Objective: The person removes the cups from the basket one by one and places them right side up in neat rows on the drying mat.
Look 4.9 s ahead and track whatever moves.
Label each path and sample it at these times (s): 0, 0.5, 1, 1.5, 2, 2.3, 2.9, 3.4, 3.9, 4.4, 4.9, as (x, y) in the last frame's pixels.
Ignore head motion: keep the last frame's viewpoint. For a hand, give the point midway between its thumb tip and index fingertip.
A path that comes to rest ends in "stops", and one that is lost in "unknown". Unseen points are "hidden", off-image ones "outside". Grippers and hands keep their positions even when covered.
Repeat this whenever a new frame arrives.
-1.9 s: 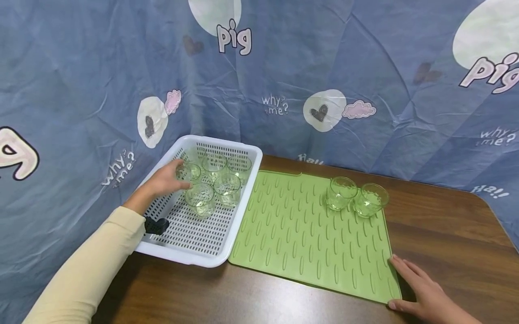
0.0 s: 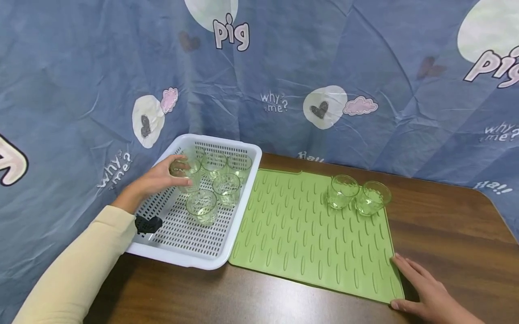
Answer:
clear green glass cup: (187, 174) (185, 150) (214, 129) (272, 131) (303, 147) (309, 160) (306, 172) (302, 174) (303, 178) (304, 177) (307, 175)
left hand: (184, 169) (183, 142) (211, 121) (267, 122) (299, 139) (302, 153) (300, 164) (296, 167) (296, 173) (298, 171) (299, 168)

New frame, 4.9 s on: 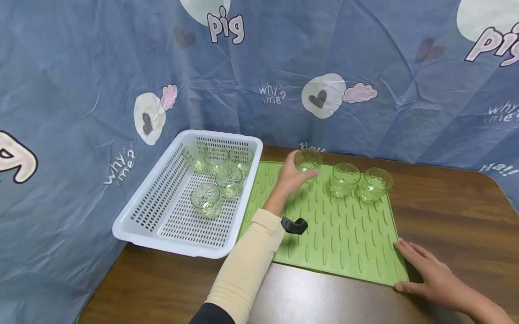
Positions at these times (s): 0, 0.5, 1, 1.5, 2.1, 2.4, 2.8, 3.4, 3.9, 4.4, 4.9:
clear green glass cup: (307, 166) (311, 177) (313, 176) stops
left hand: (300, 160) (305, 171) (307, 172) (307, 172) (307, 173) (307, 172) (307, 172) (307, 173) (300, 167) (293, 120) (232, 131)

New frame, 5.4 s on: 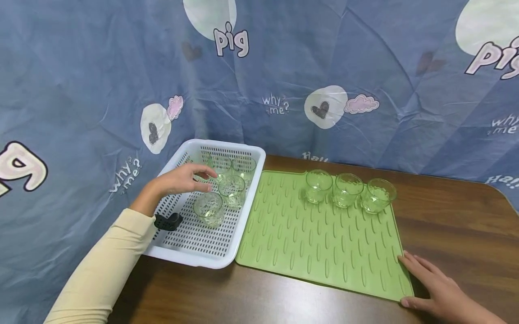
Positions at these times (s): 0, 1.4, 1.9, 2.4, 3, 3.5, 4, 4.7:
clear green glass cup: (209, 210) (209, 208) (207, 197) (206, 190) (207, 191) (203, 185) (196, 171) (222, 152)
left hand: (208, 184) (202, 206) (202, 196) (202, 188) (203, 189) (199, 185) (193, 170) (219, 146)

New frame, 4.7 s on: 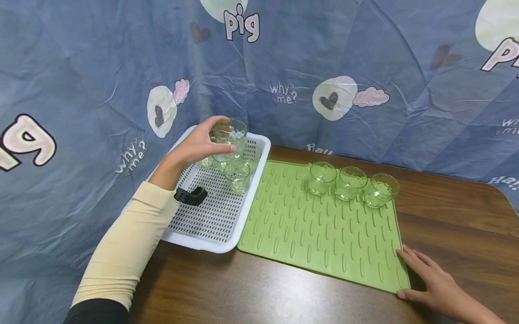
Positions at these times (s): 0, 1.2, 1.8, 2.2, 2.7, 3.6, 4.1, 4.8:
clear green glass cup: (229, 140) (293, 142) (297, 162) (291, 167) stops
left hand: (226, 134) (286, 135) (290, 155) (285, 160) (285, 164) (284, 166) (280, 166) (297, 141)

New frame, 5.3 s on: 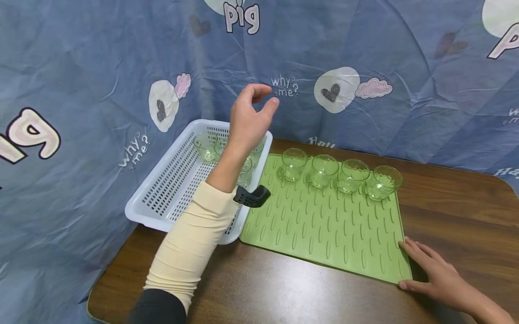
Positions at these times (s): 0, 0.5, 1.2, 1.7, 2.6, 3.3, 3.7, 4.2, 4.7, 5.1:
clear green glass cup: (245, 171) (245, 171) (245, 171) (245, 171) (241, 172) (240, 172) (240, 172) (240, 172) (232, 158) (232, 144)
left hand: (266, 96) (227, 122) (222, 155) (228, 162) (235, 169) (235, 169) (235, 169) (235, 170) (228, 157) (227, 140)

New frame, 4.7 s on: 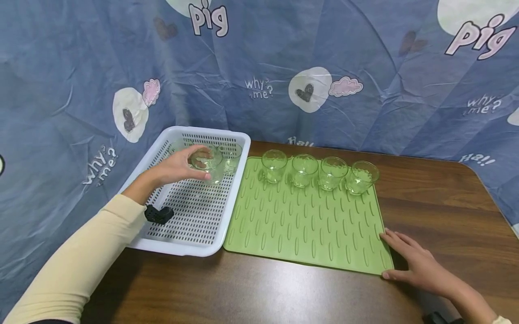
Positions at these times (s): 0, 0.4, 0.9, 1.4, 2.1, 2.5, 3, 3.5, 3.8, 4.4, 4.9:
clear green glass cup: (208, 166) (204, 151) (227, 139) (273, 142) (316, 150) (338, 167) (353, 189) (360, 211) (363, 217) (370, 233) (370, 232)
left hand: (205, 163) (202, 146) (225, 134) (269, 137) (312, 145) (334, 161) (347, 187) (356, 207) (359, 214) (365, 229) (365, 229)

